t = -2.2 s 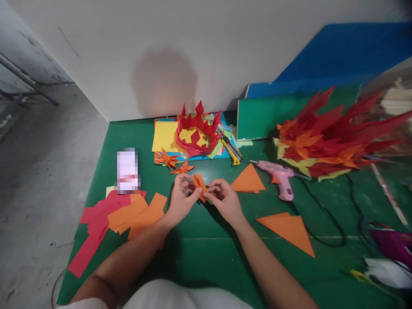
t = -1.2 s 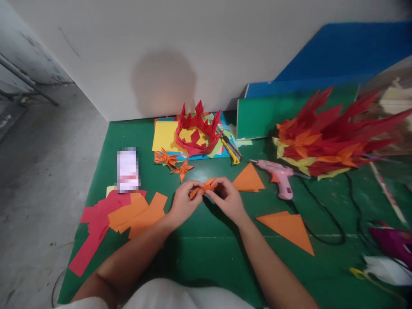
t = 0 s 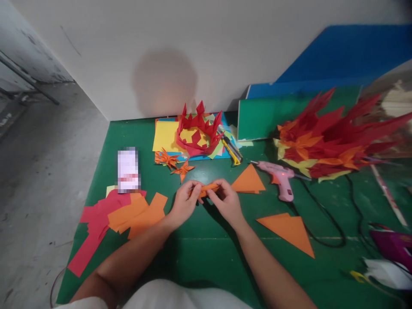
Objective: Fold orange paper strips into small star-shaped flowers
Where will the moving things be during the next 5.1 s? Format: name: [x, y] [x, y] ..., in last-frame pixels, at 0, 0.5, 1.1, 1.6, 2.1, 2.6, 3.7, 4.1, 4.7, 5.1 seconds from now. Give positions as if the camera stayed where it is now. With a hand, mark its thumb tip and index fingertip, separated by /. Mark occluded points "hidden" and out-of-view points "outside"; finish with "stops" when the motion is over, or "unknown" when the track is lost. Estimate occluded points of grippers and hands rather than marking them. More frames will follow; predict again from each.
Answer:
left hand: [202, 184]/[202, 188] [204, 186]/[200, 191] [204, 191]/[202, 194] [205, 189]/[202, 194] [208, 191]/[203, 192] [204, 186]/[199, 188] [204, 189]/[204, 184] [203, 188]/[204, 183] [203, 184]/[200, 181] [204, 187]/[200, 182]
right hand: [208, 189]/[212, 189] [206, 190]/[211, 182] [207, 192]/[207, 185] [206, 192]/[208, 187] [207, 189]/[209, 185] [208, 192]/[208, 192] [210, 190]/[208, 187] [209, 192]/[205, 187] [204, 198]/[198, 194] [205, 193]/[206, 187]

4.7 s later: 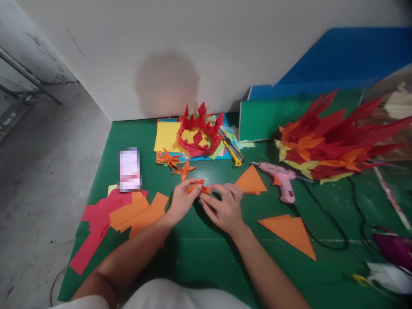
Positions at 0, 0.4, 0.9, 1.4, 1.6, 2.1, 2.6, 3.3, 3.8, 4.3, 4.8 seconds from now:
orange folded paper star flower: [200, 188] [199, 188] [200, 191] [200, 192] [201, 193] [204, 195] [202, 193] [201, 189] [203, 192] [204, 193] [205, 195]
left hand: [204, 184]/[201, 181] [205, 188]/[201, 183] [206, 192]/[204, 188] [207, 192]/[200, 187] [207, 193]/[201, 189] [209, 196]/[204, 192] [212, 196]/[205, 189] [205, 190]/[196, 187] [210, 193]/[201, 190] [209, 195]/[205, 192] [210, 196]/[206, 195]
right hand: [205, 198]/[199, 194] [206, 193]/[207, 187] [208, 192]/[205, 192] [208, 193]/[205, 192] [209, 192]/[207, 194] [211, 193]/[214, 199] [211, 189]/[214, 194] [214, 188]/[214, 183] [217, 184]/[217, 189] [211, 194]/[209, 194] [211, 193]/[214, 191]

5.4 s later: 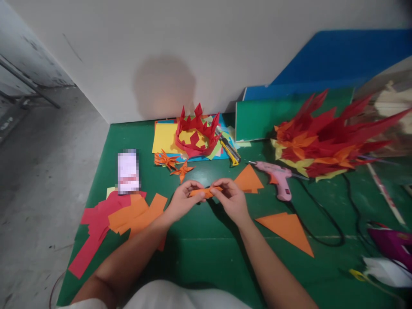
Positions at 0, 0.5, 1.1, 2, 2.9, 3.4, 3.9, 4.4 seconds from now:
right hand: [211, 189]/[215, 186] [211, 189]/[215, 184] [211, 191]/[219, 183] [209, 193]/[208, 191] [207, 191]/[210, 194] [206, 193]/[206, 193] [209, 191]/[209, 192] [204, 194]/[206, 192]

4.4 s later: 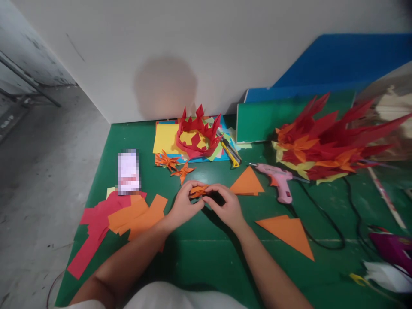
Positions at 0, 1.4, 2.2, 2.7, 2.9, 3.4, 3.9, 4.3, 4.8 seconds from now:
orange folded paper star flower: [198, 191] [203, 191] [206, 191] [204, 191] [205, 193] [205, 193] [204, 196] stops
left hand: [204, 198]/[204, 187] [205, 199]/[207, 187] [209, 198]/[209, 189] [205, 193]/[203, 190] [205, 193]/[203, 190] [204, 194]/[205, 193] [200, 193]/[204, 195] [204, 204]/[206, 193] [201, 196]/[202, 196]

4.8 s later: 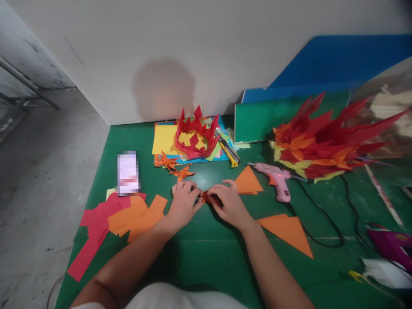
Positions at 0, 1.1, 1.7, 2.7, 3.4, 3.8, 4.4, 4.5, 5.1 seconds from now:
orange folded paper star flower: [204, 197] [194, 183] stops
folded orange paper sheet: [247, 182] [244, 183] [234, 193] [218, 201] [215, 214] [207, 227] [203, 225] [203, 225] [204, 221]
left hand: [200, 196]/[201, 196] [188, 187]/[191, 189] [193, 191]/[195, 190] [211, 212]/[215, 216] [203, 225]/[207, 227] [194, 234]/[197, 236] [191, 233]/[193, 234] [197, 237]/[195, 231] [194, 216]/[191, 217]
right hand: [211, 195]/[209, 198] [254, 191]/[242, 175] [247, 189]/[242, 186] [229, 198]/[235, 186] [228, 210]/[225, 210] [218, 222]/[208, 221] [214, 230]/[210, 230] [213, 227]/[212, 229] [213, 217]/[217, 225]

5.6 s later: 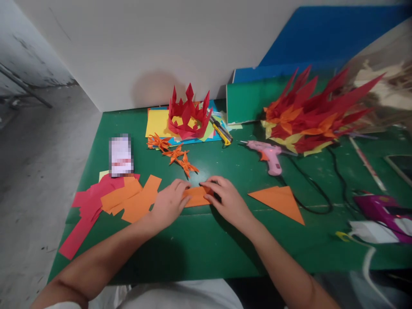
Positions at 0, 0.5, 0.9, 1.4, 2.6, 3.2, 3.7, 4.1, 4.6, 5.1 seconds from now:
folded orange paper sheet: [198, 197] [199, 196] [203, 198] [203, 200] [202, 190] [202, 190] [202, 190] [203, 192] [201, 196] [203, 198]
left hand: [189, 194]/[190, 189] [194, 194]/[197, 195] [197, 192]/[198, 198] [200, 196]/[200, 196] [196, 190]/[198, 185] [196, 190]/[198, 185] [195, 190]/[198, 185] [196, 191]/[202, 187] [194, 194]/[207, 197] [197, 195]/[207, 186]
right hand: [207, 193]/[201, 185] [203, 186]/[203, 187] [205, 184]/[204, 186] [207, 184]/[205, 187] [201, 188]/[196, 181] [201, 187]/[197, 181] [203, 183]/[203, 187] [204, 182]/[210, 192] [206, 181]/[208, 189] [210, 180]/[206, 179]

